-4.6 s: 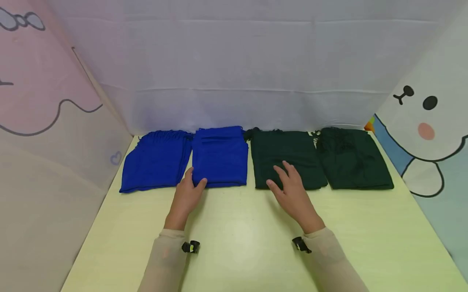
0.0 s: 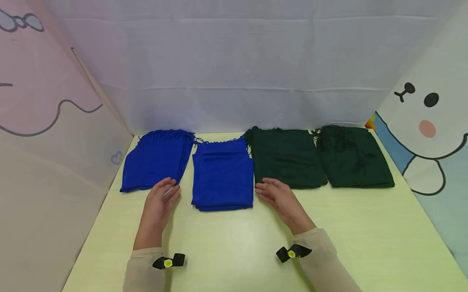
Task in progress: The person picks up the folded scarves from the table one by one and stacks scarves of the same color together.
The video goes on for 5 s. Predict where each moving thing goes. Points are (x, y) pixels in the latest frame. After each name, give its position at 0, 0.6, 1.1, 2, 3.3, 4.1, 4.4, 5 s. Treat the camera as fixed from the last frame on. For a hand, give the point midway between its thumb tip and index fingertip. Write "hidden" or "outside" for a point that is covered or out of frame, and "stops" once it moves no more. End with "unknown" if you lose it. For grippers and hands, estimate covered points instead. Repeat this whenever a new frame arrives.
left hand: (168, 182) (123, 192) (127, 187) (130, 174) (130, 176) (138, 181) (139, 181) (141, 184)
right hand: (262, 182) (261, 183) (263, 185) (238, 182) (189, 176) (181, 171) (181, 171) (173, 173)

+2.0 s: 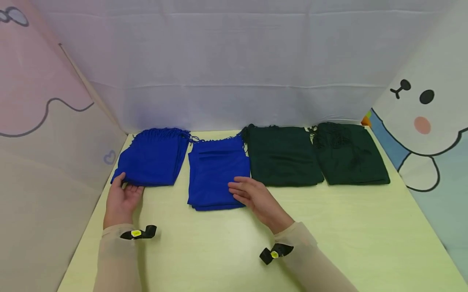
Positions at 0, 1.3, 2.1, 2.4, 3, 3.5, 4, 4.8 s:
folded blue scarf: (151, 158) (152, 159) (152, 157) (154, 157) (156, 162) (156, 165) (151, 168) (155, 165)
left hand: (124, 174) (124, 176) (132, 181) (134, 182) (136, 184) (127, 184) (127, 180) (127, 168)
right hand: (234, 181) (185, 175) (177, 170) (177, 170) (168, 173) (175, 169) (172, 164) (180, 154)

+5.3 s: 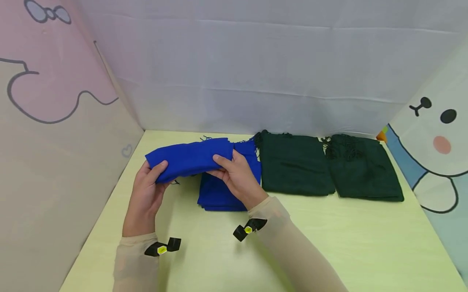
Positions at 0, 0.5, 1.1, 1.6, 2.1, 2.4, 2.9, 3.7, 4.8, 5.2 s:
folded blue scarf: (190, 159) (209, 144) (229, 130) (240, 113) (236, 117) (232, 136) (229, 165) (230, 174) stops
left hand: (163, 157) (183, 137) (202, 122) (215, 104) (213, 107) (210, 129) (196, 163) (207, 192) (216, 196) (226, 198)
right hand: (213, 150) (234, 138) (256, 127) (267, 111) (260, 115) (255, 135) (247, 171) (248, 194) (308, 187) (334, 196)

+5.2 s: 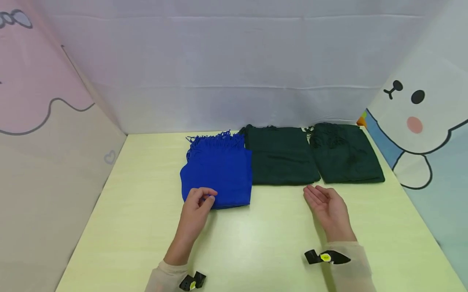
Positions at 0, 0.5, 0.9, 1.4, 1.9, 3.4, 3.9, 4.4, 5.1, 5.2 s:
folded dark green scarf: (280, 156) (280, 156) (282, 154) (280, 152) (280, 152) (285, 156) (287, 160) (292, 169) (295, 184) (295, 184)
left hand: (214, 196) (210, 193) (234, 196) (251, 204) (275, 196) (258, 171) (260, 171) (264, 175) (267, 195) (267, 195)
right hand: (319, 185) (317, 178) (312, 170) (307, 161) (305, 160) (307, 171) (308, 177) (314, 186) (317, 204) (317, 204)

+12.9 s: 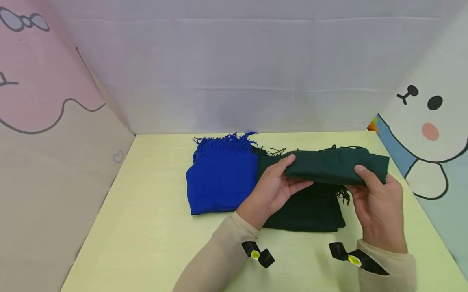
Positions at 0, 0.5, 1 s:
folded dark green scarf: (336, 167) (314, 153) hidden
left hand: (297, 155) (280, 145) unknown

